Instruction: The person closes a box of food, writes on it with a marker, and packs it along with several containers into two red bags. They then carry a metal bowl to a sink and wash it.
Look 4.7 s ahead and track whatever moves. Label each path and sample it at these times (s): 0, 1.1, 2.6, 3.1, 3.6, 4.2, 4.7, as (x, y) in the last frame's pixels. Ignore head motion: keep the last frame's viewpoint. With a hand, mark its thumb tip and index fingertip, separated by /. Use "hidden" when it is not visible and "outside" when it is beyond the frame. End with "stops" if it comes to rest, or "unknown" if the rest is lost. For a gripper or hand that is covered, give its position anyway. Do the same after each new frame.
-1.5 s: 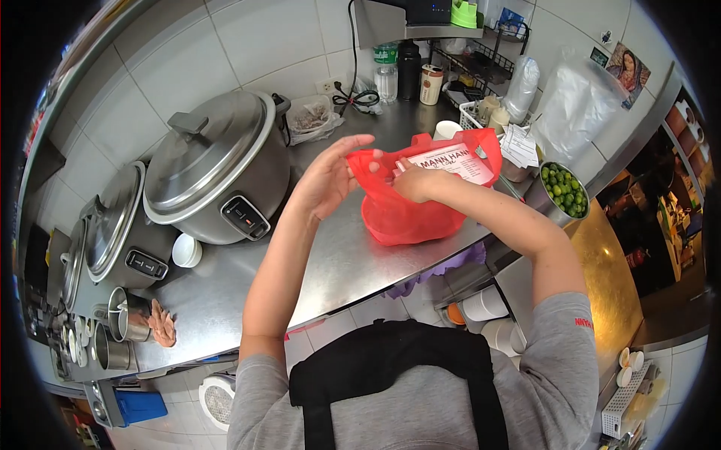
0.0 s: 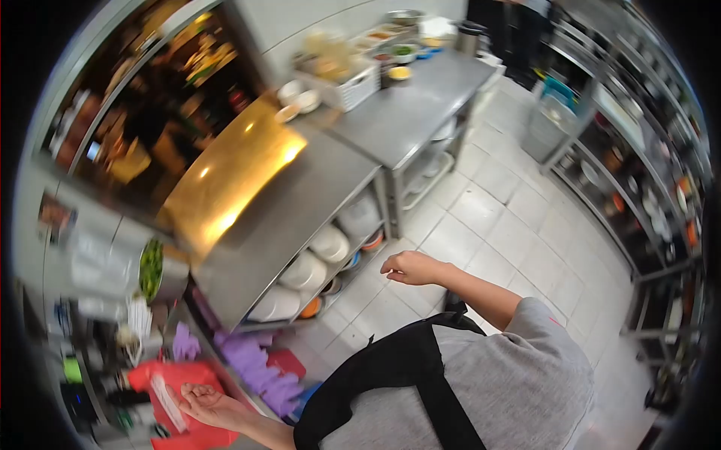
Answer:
larger red tote bag: hidden hidden (492, 85) (489, 177) (476, 235) (473, 323) (369, 413)
left hand: (185, 395)/(169, 384) (507, 83)/(508, 78) (505, 94)/(499, 95) (496, 218)/(497, 221) (490, 261)/(483, 252) (455, 351)/(442, 342) (377, 422)/(361, 418)
right hand: (390, 277)/(387, 273) (501, 104)/(501, 105) (496, 99)/(495, 98) (497, 91)/(491, 98) (481, 147)/(475, 146) (449, 306)/(442, 313) (347, 406)/(349, 406)

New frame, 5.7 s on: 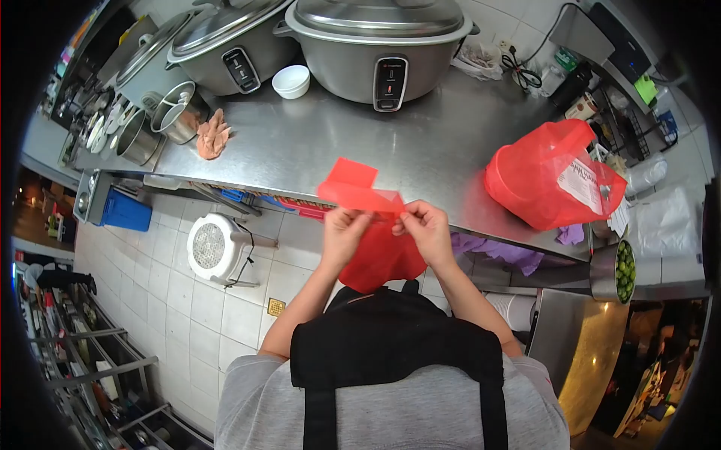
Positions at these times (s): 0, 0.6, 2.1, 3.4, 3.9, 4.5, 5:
larger red tote bag: (374, 231) (356, 235) (364, 227) (398, 192) (381, 171) (398, 174) (397, 162)
left hand: (364, 214)/(367, 208) (284, 217)/(253, 174) (275, 280)/(266, 268) (363, 159)/(386, 168) (287, 127)/(290, 126) (366, 196)/(368, 170) (382, 153)/(380, 136)
right hand: (408, 210)/(404, 210) (438, 183)/(427, 177) (409, 220)/(402, 217) (507, 150)/(493, 144) (429, 189)/(429, 165) (459, 193)/(457, 187) (434, 166)/(444, 159)

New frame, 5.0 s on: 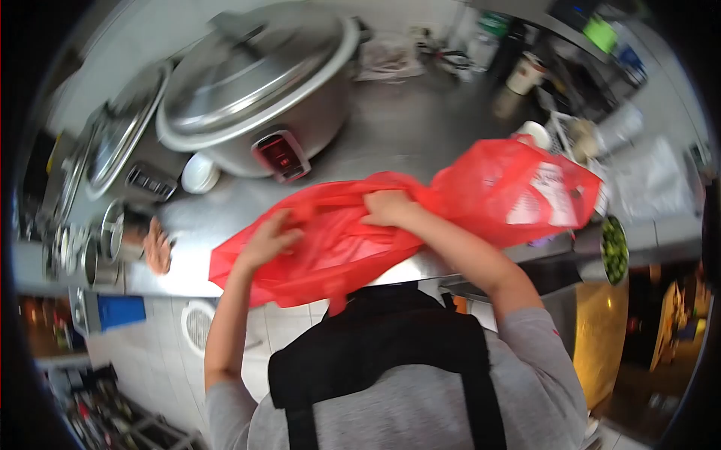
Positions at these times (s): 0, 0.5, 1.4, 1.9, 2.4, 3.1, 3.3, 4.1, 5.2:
red tote bag: (513, 193) (515, 193) (484, 182) (570, 206) (524, 192) (513, 192) stops
larger red tote bag: (321, 240) (335, 226) stops
stacked white Mann Hann food boxes: (543, 196) (543, 196) (538, 191) (518, 166) (438, 78) (409, 106) stops
stack of white paper cups: (534, 135) (534, 135) (534, 135) (534, 135) (534, 135) (534, 135) (533, 137) (665, 76) (624, 47)
left hand: (300, 242)/(295, 216) (518, 290)/(537, 252) (551, 192)/(534, 184) (496, 152)/(494, 152) (411, 78)/(419, 79) (406, 88)/(386, 74) (424, 128)/(401, 92) (413, 150)/(380, 121) (499, 194)/(482, 142)
right hand: (365, 222)/(375, 207) (580, 187)/(577, 185) (562, 196)/(566, 182) (610, 189)/(604, 167) (598, 184)/(596, 169) (592, 144)/(592, 138) (533, 149)/(540, 124) (661, 79)/(678, 104) unknown

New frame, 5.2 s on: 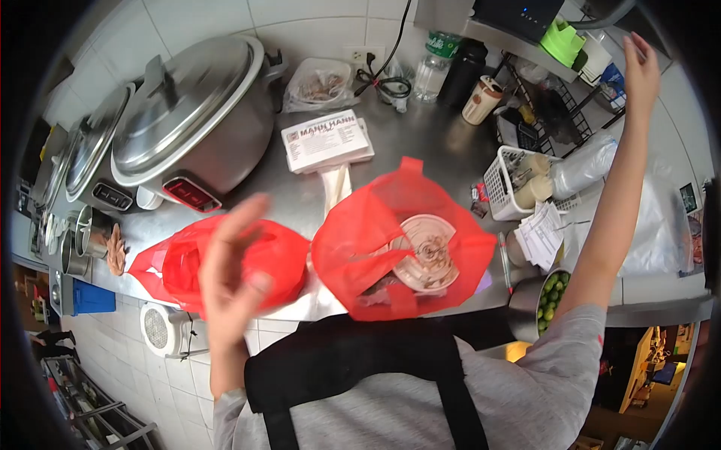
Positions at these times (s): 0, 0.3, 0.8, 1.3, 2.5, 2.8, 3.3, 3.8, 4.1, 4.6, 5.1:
red tote bag: (400, 245) (398, 241) (409, 248) (409, 248) (393, 236) (400, 226) (382, 240) (370, 246) (361, 240) stops
larger red tote bag: (214, 262) (214, 262) (214, 262) (214, 262) (214, 262) (214, 262) (214, 262) (214, 262) (214, 262) (240, 291) (229, 275)
round lidded food tub: (426, 253) (426, 253) (429, 256) (432, 242) (237, 259) stops
round lidded food tub: hidden hidden hidden hidden hidden hidden (389, 241) (391, 233) (377, 156) (182, 256) (191, 282)
left hand: (272, 272)/(261, 214) (394, 255)/(400, 244) (418, 228)/(411, 218) (417, 198)/(404, 187) (208, 254)/(205, 232) (353, 290)/(362, 245) (331, 248)/(356, 216) (292, 215)/(295, 212) (270, 252)/(284, 223) (182, 269)/(166, 254) (170, 268)/(167, 259)
right hand: (619, 37)/(628, 37) (409, 264)/(415, 259) (440, 228)/(455, 207) (466, 249)/(491, 217) (375, 259)/(378, 260) (390, 234)/(388, 238) (376, 241)/(376, 230) (433, 250)/(432, 216) (415, 189)/(419, 152) (189, 249)/(182, 237) (197, 268)/(193, 257)

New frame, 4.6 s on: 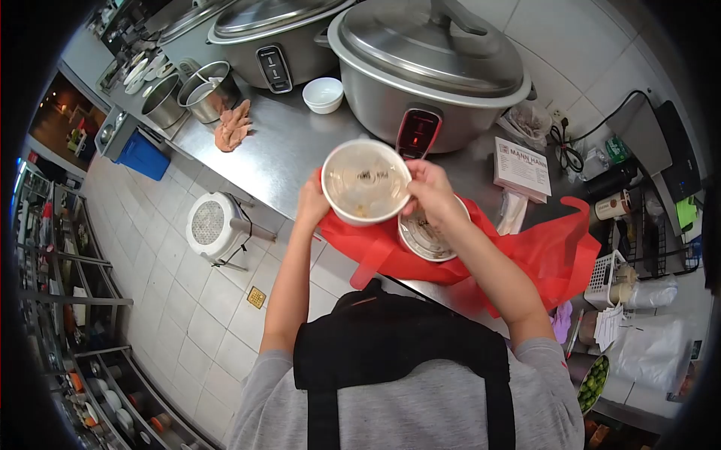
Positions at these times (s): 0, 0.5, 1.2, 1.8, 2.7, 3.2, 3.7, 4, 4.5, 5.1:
larger red tote bag: (389, 247) (391, 227) (388, 234) (392, 226) (383, 232) stops
stacked white Mann Hann food boxes: (522, 170) (522, 170) (522, 170) (522, 170) (525, 174) (533, 194) (355, 198) (358, 200) (355, 195) (354, 195)
round lidded food tub: (366, 182) (354, 212) (356, 212) (364, 207) (363, 208) (363, 208) hidden hidden hidden hidden
napkin and cutlery packet: (513, 211) (513, 211) (513, 211) (513, 211) (513, 211) (513, 211) (513, 211) (411, 207) (422, 215) (448, 214)
left hand: (339, 192)/(325, 166) (328, 183)/(326, 171) (315, 202)/(314, 183) (313, 210)/(306, 192) (512, 156)/(502, 153) (514, 200)/(488, 174) (340, 230)/(333, 219) (327, 262)/(293, 235) (389, 228)/(396, 168) (394, 219)/(400, 170)
right hand: (407, 185)/(399, 168) (391, 206)/(387, 192) (362, 248)/(361, 237) (362, 240)/(360, 228) (548, 173)/(538, 180) (566, 184)/(556, 169) (367, 163)/(360, 160) (416, 210)/(415, 191) (434, 209)/(424, 196) (468, 220)/(465, 210)

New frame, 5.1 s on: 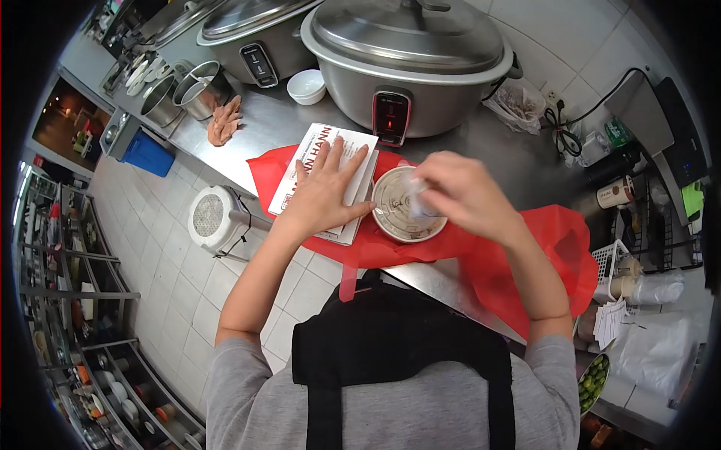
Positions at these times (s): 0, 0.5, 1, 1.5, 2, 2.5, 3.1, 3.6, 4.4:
red tote bag: (541, 264) (541, 264) (531, 266) (538, 275) (521, 276) (519, 282) (519, 282) (522, 274) (527, 265)
larger red tote bag: (360, 225) (364, 228) (385, 221) (380, 223) (380, 223) (374, 234) (388, 221) (416, 236) (377, 230)
napkin and cutlery packet: (421, 197) (361, 247) (365, 237) (365, 237) (365, 237) hidden hidden hidden hidden
clear plastic cutlery packet: hidden hidden hidden hidden hidden (488, 217) (375, 224) (384, 247) (384, 247)
left hand: (359, 202)/(363, 153) (359, 283)/(352, 279) (397, 286)/(406, 265) (505, 270)/(520, 262) (489, 271)/(491, 267) (378, 248)/(379, 226) (386, 256)/(393, 243) (401, 180)/(403, 170) (380, 159)/(384, 156)
right hand: (430, 200)/(425, 189) (378, 250)/(377, 243) (572, 262)/(572, 267) (569, 260)/(562, 258) (551, 271)/(558, 271) (534, 239)/(539, 222) (386, 240)/(392, 230) (525, 302)/(528, 280) (594, 246)/(617, 228)

